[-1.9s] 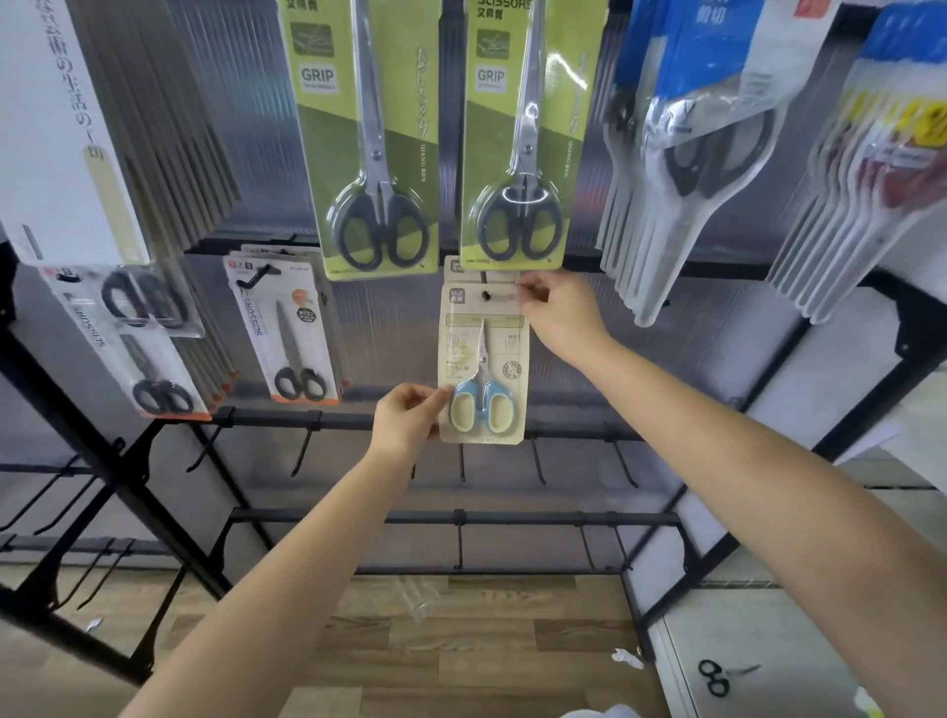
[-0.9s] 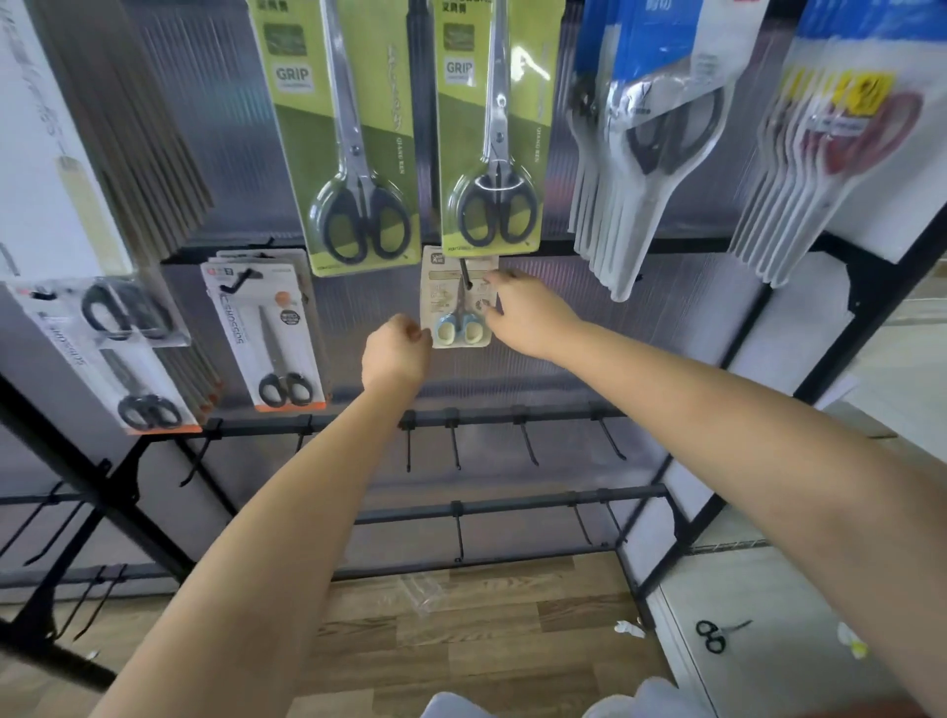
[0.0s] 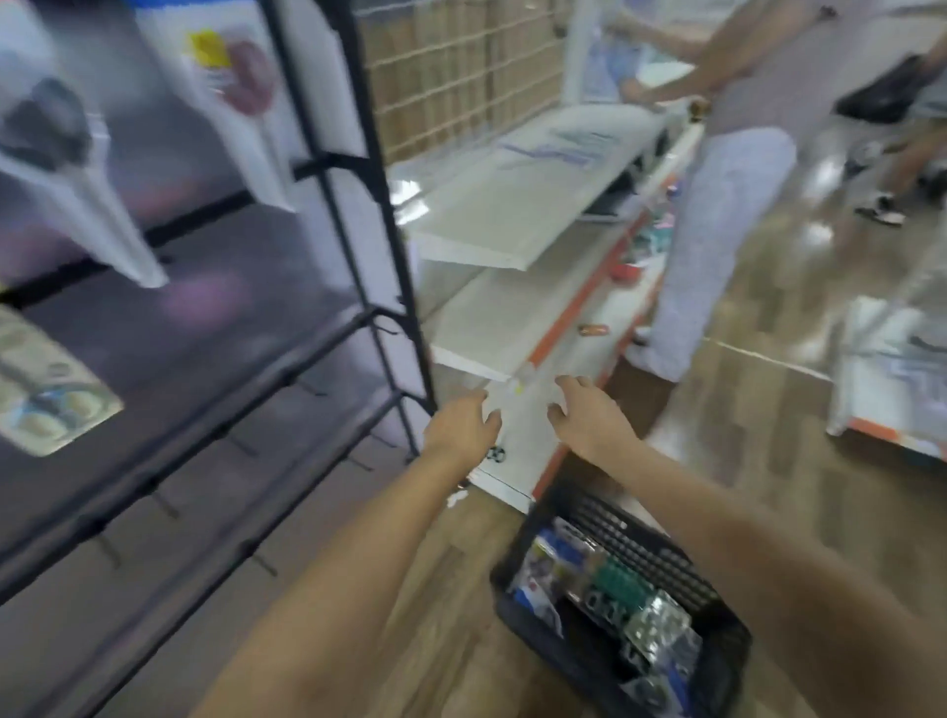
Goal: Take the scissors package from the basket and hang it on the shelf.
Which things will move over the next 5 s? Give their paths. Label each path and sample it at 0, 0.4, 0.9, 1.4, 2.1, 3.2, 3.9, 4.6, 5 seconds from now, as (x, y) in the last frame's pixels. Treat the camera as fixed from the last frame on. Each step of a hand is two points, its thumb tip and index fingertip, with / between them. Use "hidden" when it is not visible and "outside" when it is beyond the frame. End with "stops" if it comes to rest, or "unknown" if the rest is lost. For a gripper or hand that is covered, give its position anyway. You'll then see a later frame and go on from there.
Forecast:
beige pack of blue scissors: (656, 628) (656, 628) (656, 628) (656, 628) (667, 644) (656, 506) (498, 341) (244, 443) (152, 440)
teal pack of mint scissors: hidden hidden (648, 584) (648, 584) (644, 592) (632, 478) (449, 394) (45, 595) outside
left hand: (494, 409)/(483, 405) (706, 500)/(685, 484) (642, 610)/(632, 598) (616, 620)/(609, 614) (643, 612)/(631, 607) (608, 481)/(609, 486) (398, 379)/(406, 387) (50, 557)/(67, 557) outside
right hand: (552, 401)/(558, 380) (789, 507)/(791, 490) (730, 658)/(728, 650) (663, 630)/(670, 641) (669, 636)/(695, 657) (672, 494)/(668, 495) (506, 313)/(493, 316) (234, 408)/(231, 412) (139, 400)/(141, 408)

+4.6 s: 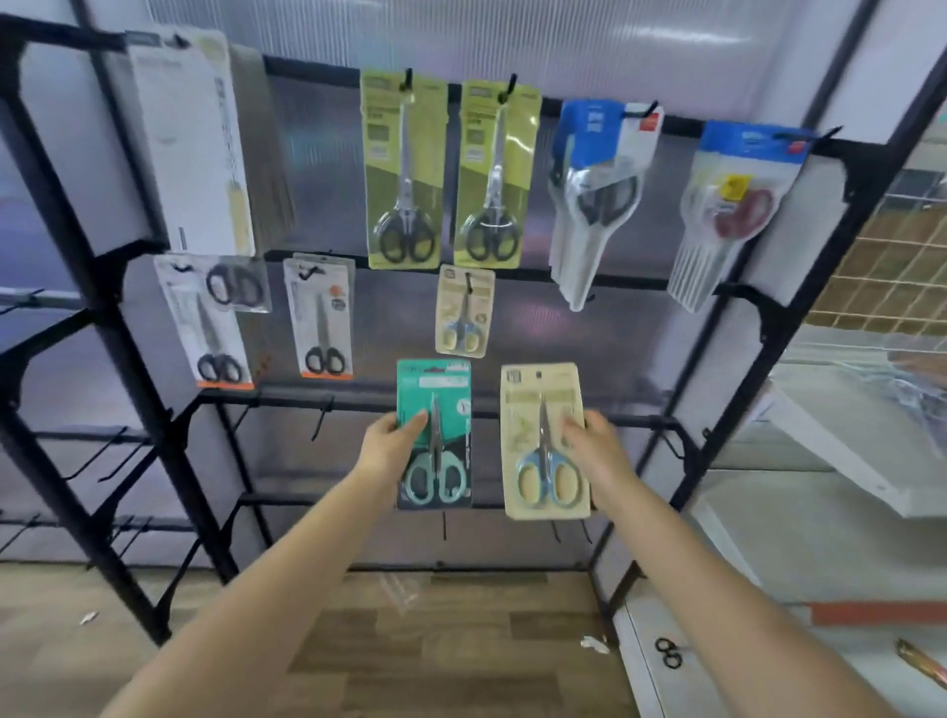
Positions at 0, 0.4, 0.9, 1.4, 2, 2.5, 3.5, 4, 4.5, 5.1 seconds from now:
beige pack of blue scissors: (543, 441) (496, 393) (479, 349) (478, 339) (472, 327) (462, 315) stops
teal pack of mint scissors: (434, 434) (397, 391) (384, 382) (384, 383) (390, 389) (398, 392) (617, 346) (597, 329) (581, 322) (575, 319)
left hand: (424, 414)/(425, 420) (390, 379)/(393, 386) (372, 377)/(376, 382) (367, 379)/(372, 384) (372, 384)/(373, 389) (382, 389)/(386, 394) (586, 372)/(590, 379) (560, 354)/(561, 362) (549, 342)/(546, 354) (544, 328)/(538, 339)
right hand: (560, 415)/(553, 416) (514, 367)/(509, 372) (493, 323)/(489, 332) (493, 313)/(491, 320) (486, 306)/(483, 317) (481, 313)/(489, 312) (637, 313)/(634, 314) (610, 295)/(607, 297) (595, 290)/(593, 290) (589, 283)/(585, 283)

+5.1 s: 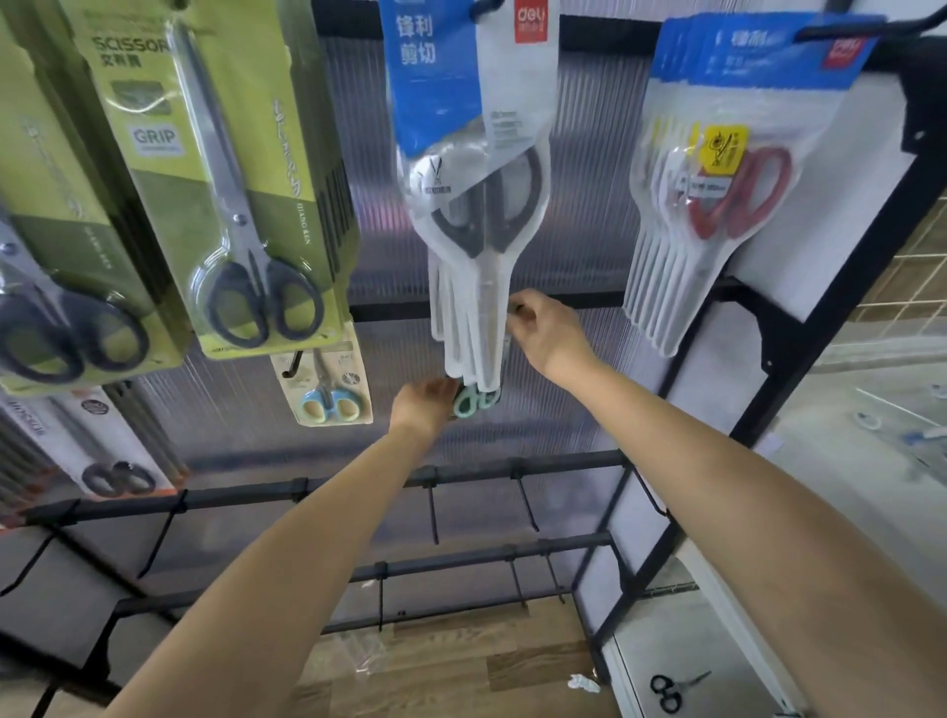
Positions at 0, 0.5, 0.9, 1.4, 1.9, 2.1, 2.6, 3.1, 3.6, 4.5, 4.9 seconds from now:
teal pack of mint scissors: (479, 385) (465, 412) stops
left hand: (449, 381)/(447, 393) (434, 404)/(424, 418) (563, 571)/(539, 574) outside outside outside outside outside outside outside outside
right hand: (506, 310)/(503, 307) (515, 367)/(525, 337) (655, 631)/(673, 579) outside outside outside outside outside outside outside outside

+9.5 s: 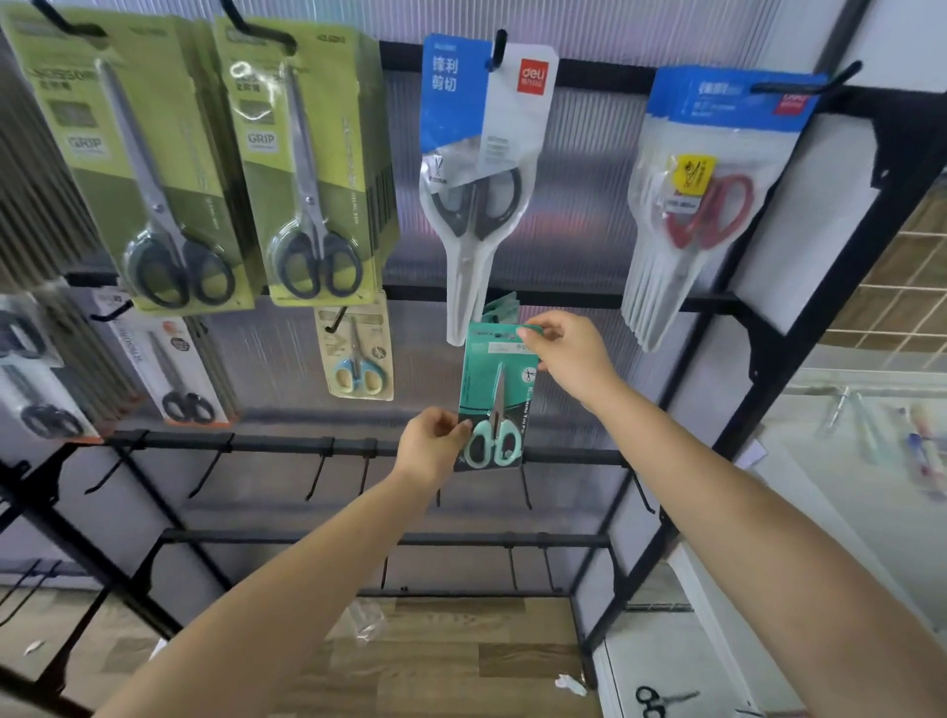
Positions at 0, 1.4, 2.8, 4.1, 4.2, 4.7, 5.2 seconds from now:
teal pack of mint scissors: (497, 395) (483, 367) stops
left hand: (465, 420)/(461, 429) (443, 405)/(448, 408) outside outside outside outside outside
right hand: (520, 328)/(518, 328) (543, 366)/(547, 339) outside outside outside outside outside

